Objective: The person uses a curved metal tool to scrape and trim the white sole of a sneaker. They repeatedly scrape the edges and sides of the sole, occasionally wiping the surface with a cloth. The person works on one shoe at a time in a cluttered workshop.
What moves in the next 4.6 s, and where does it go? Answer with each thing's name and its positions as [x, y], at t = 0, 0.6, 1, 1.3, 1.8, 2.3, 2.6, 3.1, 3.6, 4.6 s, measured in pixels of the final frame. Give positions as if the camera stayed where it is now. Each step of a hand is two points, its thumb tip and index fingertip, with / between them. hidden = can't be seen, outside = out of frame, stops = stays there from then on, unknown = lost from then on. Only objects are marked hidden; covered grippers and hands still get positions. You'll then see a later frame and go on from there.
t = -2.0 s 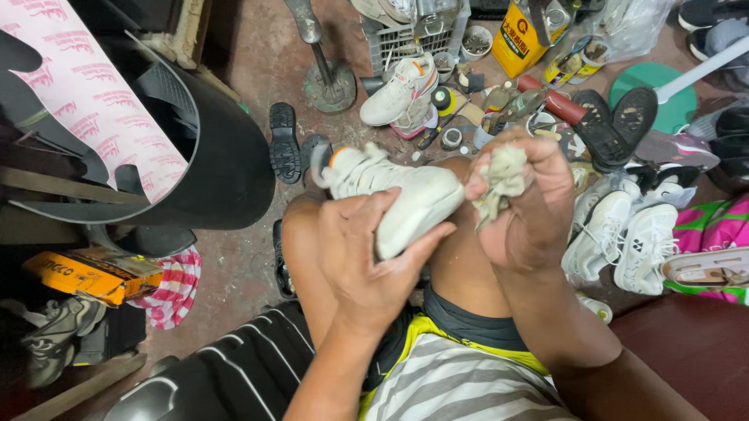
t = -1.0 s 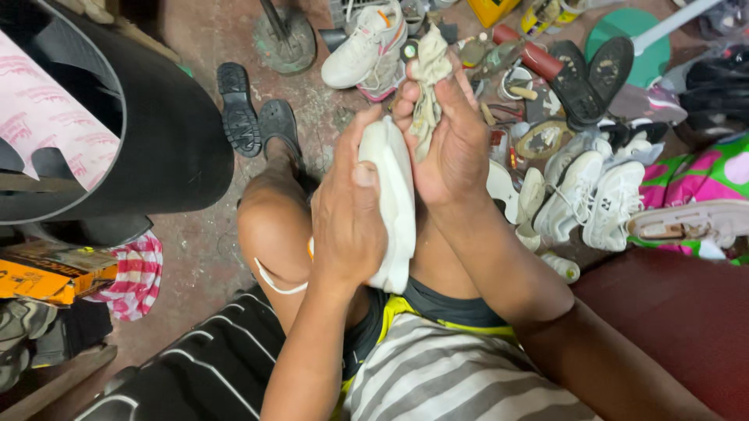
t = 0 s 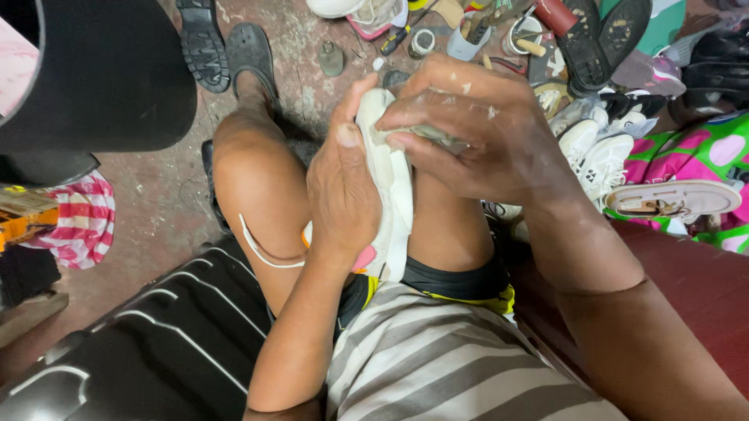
white sneaker with black and orange swoosh: [384, 193] [385, 192] [406, 195] [406, 178] [412, 170] [395, 194] [385, 194] [367, 211] [365, 212] [374, 200]
crumpled beige cloth: [421, 131] [419, 202] [456, 97] [527, 118] [520, 141] [544, 204] [497, 303] [497, 233] [510, 183] [523, 132]
left hand: [342, 129]/[364, 82] [349, 128]/[372, 86] [445, 199]/[386, 94] [468, 222]/[390, 77] [487, 209]/[461, 124] [482, 281]/[434, 194] [472, 294]/[427, 238] [449, 291]/[422, 278] [453, 291]/[426, 275] [447, 282]/[418, 252]
right hand: [396, 144]/[392, 125] [416, 211]/[415, 193] [441, 83]/[442, 69] [520, 109]/[519, 96] [498, 155]/[515, 140] [526, 210]/[525, 192] [494, 305]/[490, 286] [469, 236]/[469, 220] [486, 312]/[475, 299] [517, 126]/[514, 124]

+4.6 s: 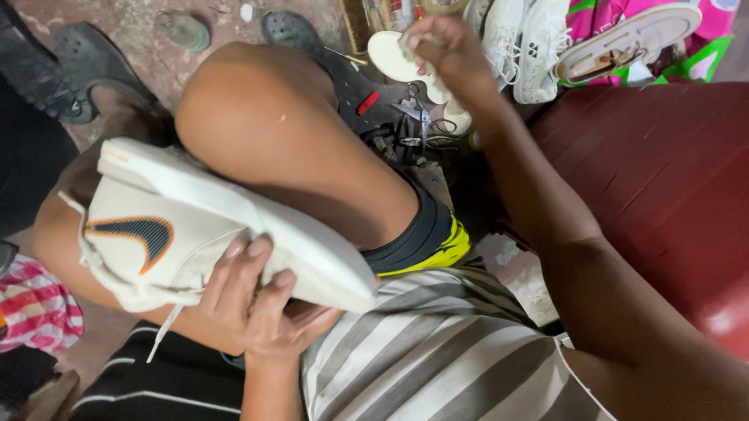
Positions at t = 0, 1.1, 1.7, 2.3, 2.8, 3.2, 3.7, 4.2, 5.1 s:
white sneaker with black and orange swoosh: [217, 232] [185, 234] [203, 232] [174, 234] [160, 242] [153, 245] [156, 238] [156, 238] [161, 235]
curved metal scraping tool: hidden hidden hidden [450, 93] [386, 100] [309, 134] [319, 136] [326, 148] [298, 130]
left hand: [352, 278]/[287, 273] [230, 242]/[216, 205] [254, 299]/[249, 206] [227, 270]/[213, 192] [232, 284]/[200, 206] [230, 280]/[197, 209] [231, 275]/[200, 203] [232, 272]/[200, 201] [233, 268]/[203, 199]
right hand: [409, 44]/[406, 42] [409, 116]/[416, 108] [410, 114]/[422, 115] [445, 57]/[447, 64] [349, 110]/[364, 92] [290, 218]/[266, 188] [299, 224]/[278, 195] [300, 231]/[272, 213] [255, 223]/[263, 178]

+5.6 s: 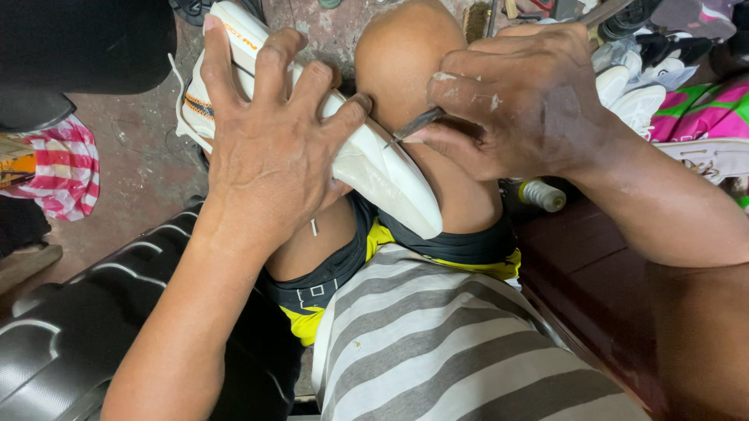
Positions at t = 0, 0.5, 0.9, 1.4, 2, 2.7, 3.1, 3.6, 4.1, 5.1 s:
white sneaker with black and orange swoosh: [307, 123] [307, 122] [302, 123] [307, 122] [311, 118] [314, 114] [311, 113] [316, 114] stops
curved metal scraping tool: [506, 68] [513, 92] [517, 100] [507, 97] [519, 121] [518, 125] [523, 134] [535, 144] [531, 133] [536, 142]
left hand: [343, 185]/[360, 105] [341, 179]/[361, 103] [340, 180]/[360, 103] [346, 182]/[362, 101] [348, 169]/[358, 103] [345, 165]/[355, 104] [341, 164]/[350, 102] [345, 160]/[356, 100] [344, 163]/[356, 102] [333, 163]/[349, 102]
right hand: [413, 143]/[450, 97] [427, 167]/[446, 128] [439, 168]/[453, 135] [436, 168]/[460, 133] [443, 172]/[461, 144] [455, 180]/[472, 149] [460, 183]/[474, 158] [463, 186]/[485, 162] [460, 189]/[484, 159] [469, 181]/[483, 168]

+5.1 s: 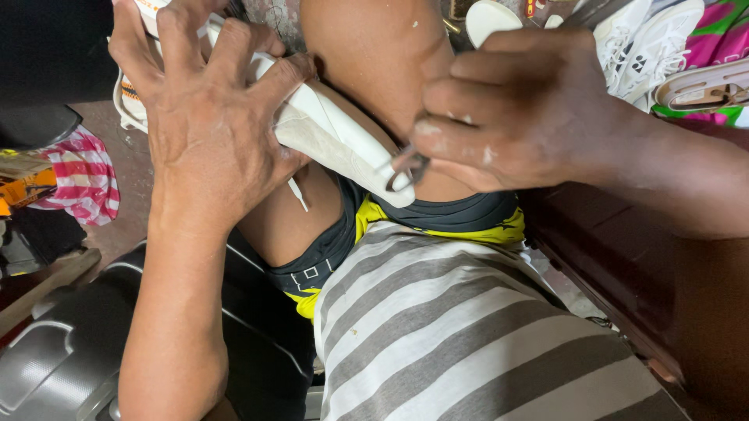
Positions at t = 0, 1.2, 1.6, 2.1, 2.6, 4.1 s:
curved metal scraping tool: [494, 94] [515, 54] [522, 91] [525, 89] [506, 89] [514, 96]
left hand: [294, 147]/[293, 79] [408, 203]/[353, 89] [411, 192]/[341, 88] [416, 195]/[348, 91] [421, 186]/[351, 87] [416, 190]/[355, 94]
right hand: [429, 149]/[437, 131] [414, 133]/[455, 86] [429, 156]/[458, 122] [439, 159]/[456, 138] [433, 160]/[458, 131] [432, 154]/[455, 125]

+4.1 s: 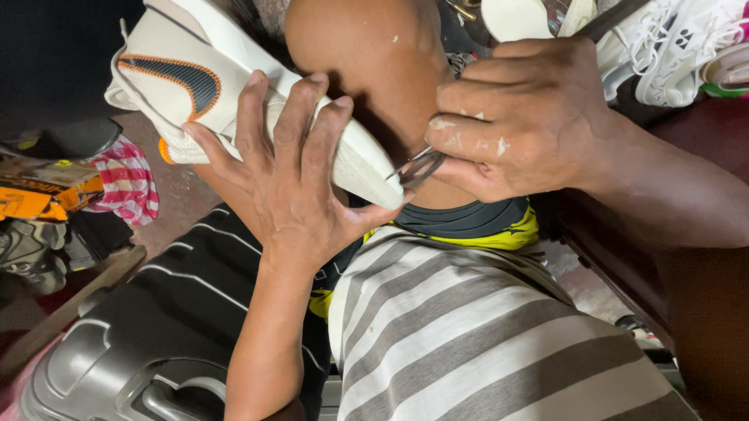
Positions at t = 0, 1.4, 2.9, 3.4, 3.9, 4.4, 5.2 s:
white sneaker with black and orange swoosh: [248, 99] [279, 106] [277, 101] [283, 103] [284, 108] [274, 99] [361, 182]
curved metal scraping tool: [509, 94] [539, 56] [535, 26] [533, 71] [511, 33] [529, 106] [519, 38]
left hand: [414, 192]/[342, 100] [429, 194]/[354, 80] [426, 186]/[347, 66] [423, 180]/[340, 55] [430, 196]/[353, 79] [430, 180]/[343, 58] [311, 135]/[377, 121]
right hand: [425, 159]/[444, 129] [410, 148]/[468, 102] [390, 124]/[443, 66] [404, 154]/[458, 107] [386, 124]/[424, 66] [412, 170]/[464, 129] [400, 145]/[444, 86]

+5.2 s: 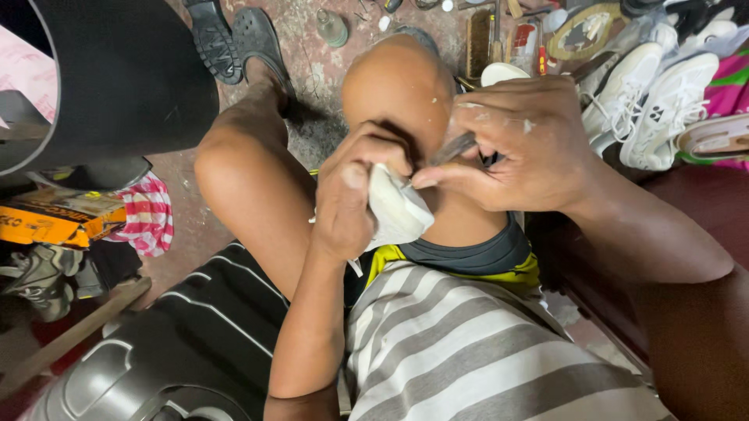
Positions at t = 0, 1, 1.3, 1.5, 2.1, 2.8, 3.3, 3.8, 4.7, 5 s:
white sneaker with black and orange swoosh: [389, 210] [387, 210] [393, 212] [391, 209] [394, 207] [391, 209] [378, 202] [373, 228] [386, 229] [385, 229]
curved metal scraping tool: [515, 108] [503, 125] [487, 92] [486, 102] [491, 100] [507, 108] [508, 114] [501, 90] [517, 114] [526, 114]
left hand: [356, 170]/[402, 164] [353, 156]/[396, 167] [358, 160]/[401, 168] [356, 156]/[399, 162] [360, 150]/[400, 164] [351, 149]/[396, 163] [326, 138]/[379, 155] [326, 127]/[382, 159] [353, 141]/[397, 166] [348, 142]/[395, 167]
right hand: [419, 184]/[456, 139] [416, 207]/[451, 155] [394, 175]/[435, 128] [400, 184]/[433, 129] [407, 190]/[442, 128] [418, 203]/[446, 146] [422, 199]/[457, 141] [410, 181]/[445, 120] [410, 198]/[461, 157] [414, 193]/[460, 159]

